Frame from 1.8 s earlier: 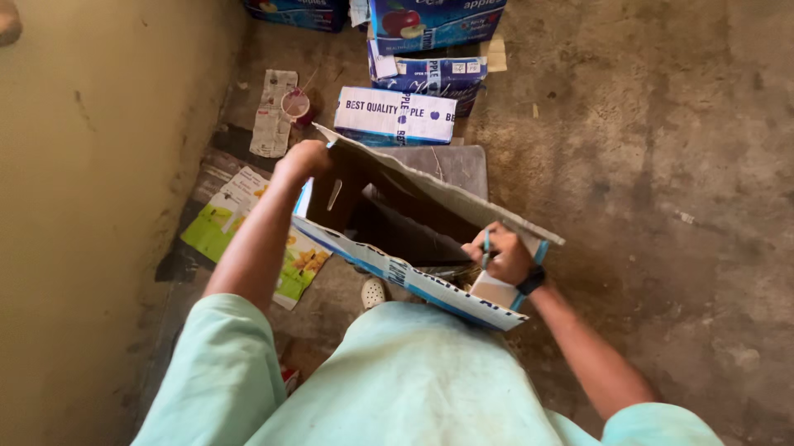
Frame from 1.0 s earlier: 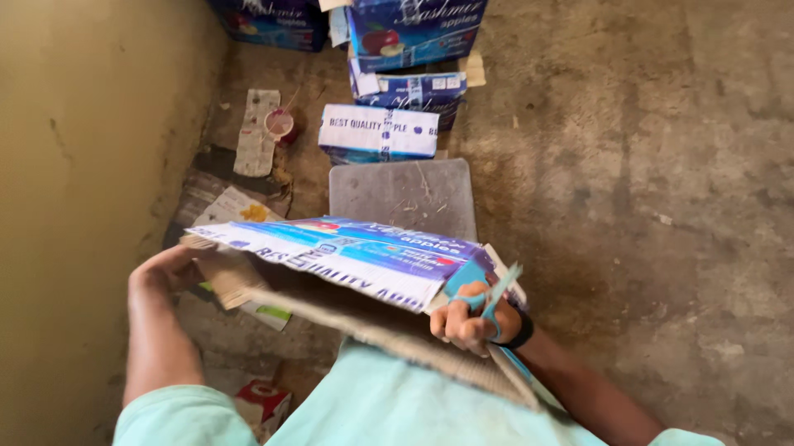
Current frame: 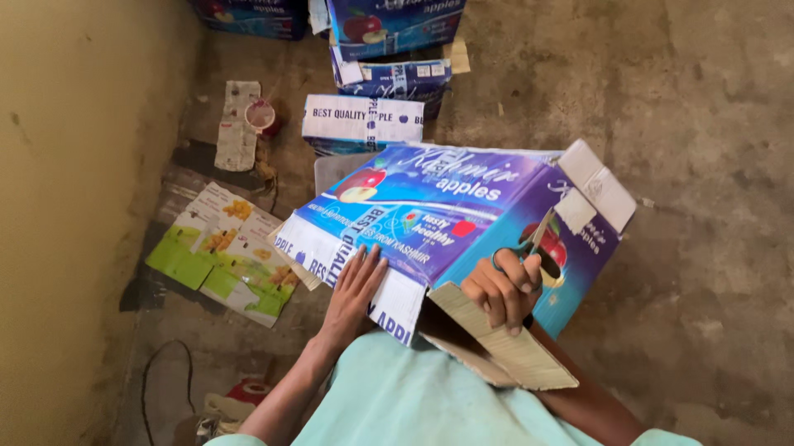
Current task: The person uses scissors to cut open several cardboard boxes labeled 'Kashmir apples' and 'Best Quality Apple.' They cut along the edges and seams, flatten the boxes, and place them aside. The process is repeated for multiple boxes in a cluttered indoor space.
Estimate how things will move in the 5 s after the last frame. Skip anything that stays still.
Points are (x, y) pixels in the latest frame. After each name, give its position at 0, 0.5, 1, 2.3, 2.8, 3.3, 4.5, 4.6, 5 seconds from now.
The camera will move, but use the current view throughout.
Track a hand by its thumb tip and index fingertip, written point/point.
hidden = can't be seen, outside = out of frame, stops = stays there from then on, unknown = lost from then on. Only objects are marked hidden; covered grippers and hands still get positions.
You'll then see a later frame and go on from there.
blue-handled scissors: (532, 244) (474, 317) (475, 336) (572, 326) (730, 303) hidden (454, 201) (434, 202) (432, 200)
blue Kashmir apples box with torn label: (453, 242) (434, 245) (445, 234) (400, 317) (548, 208) (661, 261) (588, 227) stops
left hand: (382, 312)/(384, 263) (428, 110)/(426, 123) (476, 83)/(461, 91) (451, 294)/(457, 297) (217, 186)/(216, 175) (324, 322)/(325, 319) (330, 314)/(329, 312) (337, 305)/(337, 301) (333, 326)/(332, 324)
right hand: (534, 263)/(523, 295) (478, 361)/(484, 386) (477, 384)/(478, 403) (553, 304)/(529, 318) (737, 287)/(724, 287) (727, 382)/(720, 381) (437, 207)/(443, 212) (419, 208)/(428, 214) (419, 213)/(417, 215)

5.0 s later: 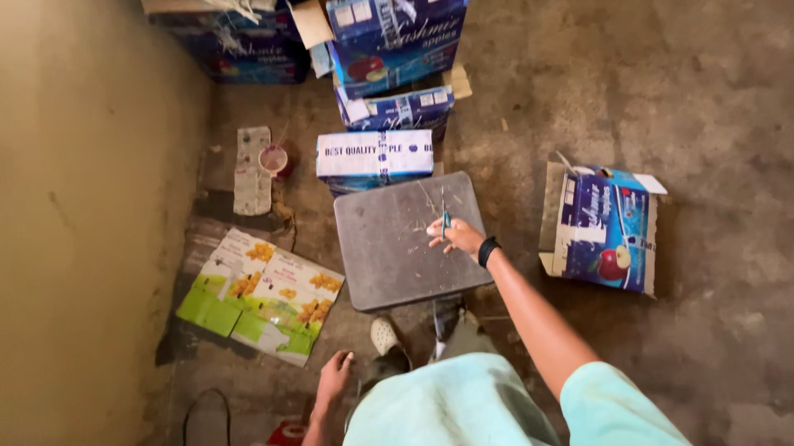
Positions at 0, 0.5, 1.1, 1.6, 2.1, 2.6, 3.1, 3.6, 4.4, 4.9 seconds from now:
blue-handled scissors: (444, 217) (465, 188) (455, 148) (464, 165) (497, 184) (577, 222) (531, 331) (523, 272) (502, 296) (500, 303)
blue apple box with white Best Quality tape: (375, 159) (375, 159) (375, 159) (369, 168) (361, 168) (405, 173) (419, 222) (410, 227) (430, 210) (432, 201)
left hand: (355, 350)/(354, 348) (303, 360)/(305, 359) (290, 192)/(292, 205) (310, 168)/(309, 176) (270, 196)/(265, 193) (274, 171)/(270, 160) (340, 138)/(342, 125) (420, 266)/(379, 249) (394, 298)/(396, 296) (417, 293)/(411, 289)
right hand: (432, 230)/(430, 233) (452, 180)/(431, 192) (438, 140)/(436, 148) (449, 156)/(452, 170) (479, 174)/(475, 176) (571, 201)/(553, 198) (515, 313)/(502, 299) (506, 271)/(514, 258) (476, 300)/(485, 314) (477, 308)/(475, 319)

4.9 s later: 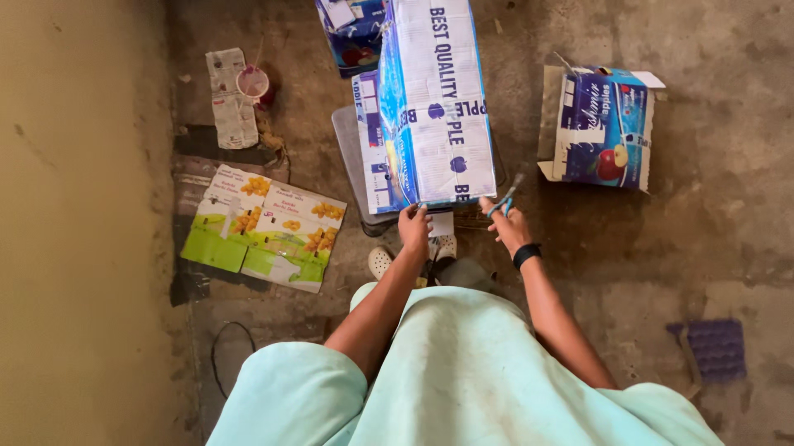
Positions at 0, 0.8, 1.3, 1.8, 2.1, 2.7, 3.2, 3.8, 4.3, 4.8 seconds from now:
blue-handled scissors: (506, 198) (475, 194) (530, 158) (583, 112) (564, 109) (537, 128) (528, 126) (517, 130) (535, 167) (537, 155)
blue apple box with white Best Quality tape: (432, 109) (411, 107) (455, 118) (489, 194) (471, 198) (459, 191) (458, 182) (455, 182) (466, 178) (473, 174)
left hand: (426, 203)/(419, 201) (409, 194)/(397, 195) (435, 186)/(411, 178) (451, 172)/(426, 170) (432, 155)/(411, 141) (441, 122)/(434, 95) (431, 122)/(437, 96) (439, 128)/(442, 104) (454, 125)/(460, 97) (466, 163)/(472, 138)
right hand: (486, 205)/(484, 217) (470, 216)/(496, 209) (515, 166)/(509, 163) (559, 123)/(546, 129) (538, 114)/(541, 131) (522, 120)/(535, 108) (518, 127)/(528, 109) (507, 143)/(523, 127) (524, 183)/(573, 185) (558, 184)/(603, 162)

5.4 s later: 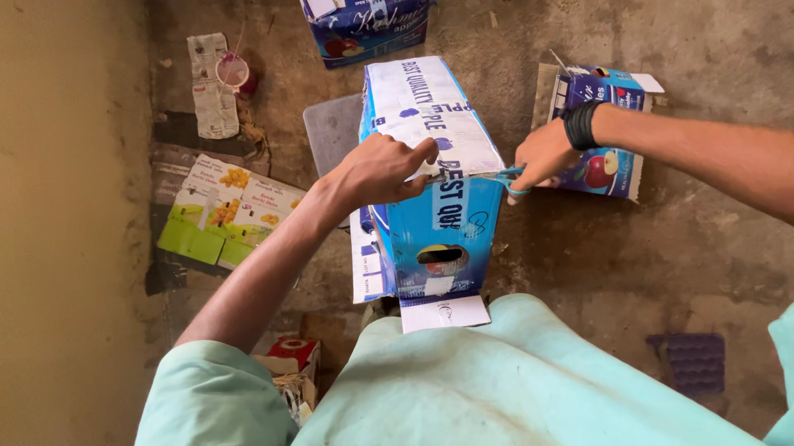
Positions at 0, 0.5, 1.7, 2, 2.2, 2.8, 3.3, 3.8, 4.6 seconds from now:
blue-handled scissors: (496, 176) (497, 178) (527, 184) (510, 190) (472, 186) (458, 177) (460, 180) (452, 183) (468, 173)
left hand: (419, 180)/(428, 154) (423, 181)/(430, 154) (436, 183)/(442, 148) (423, 164)/(425, 141) stops
right hand: (515, 203)/(556, 186) (498, 205)/(549, 194) (517, 210)/(560, 219) (489, 200)/(483, 226) (485, 165)/(474, 237) (463, 149)/(471, 220) (446, 179)/(475, 224) (454, 162)/(466, 235) (472, 153)/(488, 223)

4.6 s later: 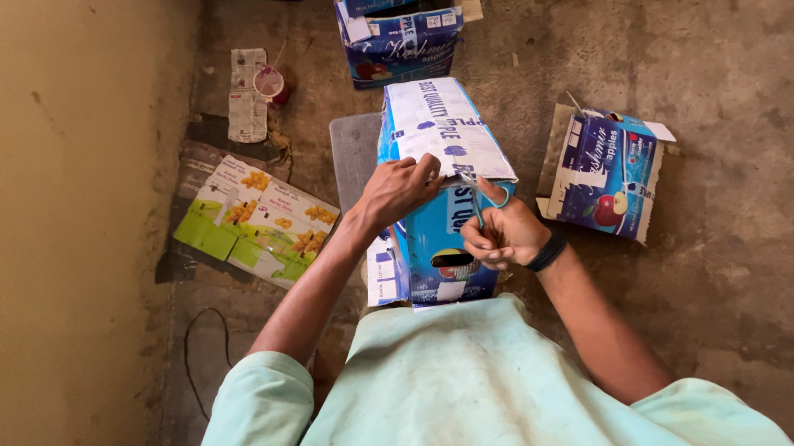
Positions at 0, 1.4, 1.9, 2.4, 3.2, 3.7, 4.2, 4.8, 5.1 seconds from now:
blue-handled scissors: (479, 196) (465, 197) (472, 177) (460, 179) (472, 204) (512, 154) (465, 151) (450, 152) (448, 152)
left hand: (441, 181)/(431, 170) (440, 190)/(427, 181) (430, 187)/(429, 176) (418, 164)/(405, 165) (424, 191)/(426, 155) (429, 204)/(415, 165) (430, 221)/(416, 184) (433, 220)/(417, 185) (436, 223)/(421, 187)
right hand: (485, 178)/(494, 245) (454, 188)/(472, 233) (444, 185)/(462, 157) (450, 180)/(460, 161) (464, 193)/(467, 185) (503, 142)/(483, 180) (457, 124)/(487, 163) (443, 132)/(473, 167) (441, 131)/(465, 167)

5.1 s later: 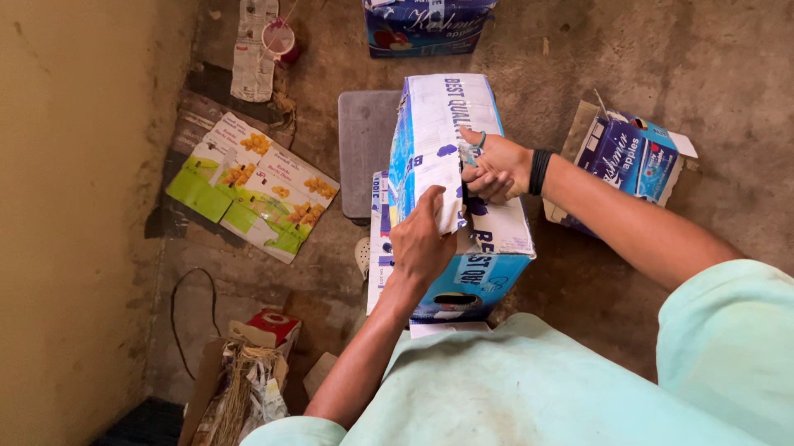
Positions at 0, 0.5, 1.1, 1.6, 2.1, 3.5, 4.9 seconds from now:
blue-handled scissors: (470, 151) (475, 159) (476, 151) (509, 167) (494, 202) (443, 165) (503, 243)
blue apple box with white Best Quality tape: (455, 198) (459, 202) (462, 206) (456, 197) (453, 205) (401, 173) (389, 191)
left hand: (448, 228)/(440, 189) (455, 230)/(449, 200) (455, 241)/(458, 214) (451, 227)/(443, 204) (433, 219)/(423, 195) (283, 154)/(280, 151) (464, 205)/(457, 159)
right hand: (466, 126)/(487, 170) (461, 139)/(488, 170) (467, 125)/(472, 184) (489, 161)/(494, 197) (470, 203)/(480, 206) (435, 160)/(448, 166) (480, 249)/(472, 262)

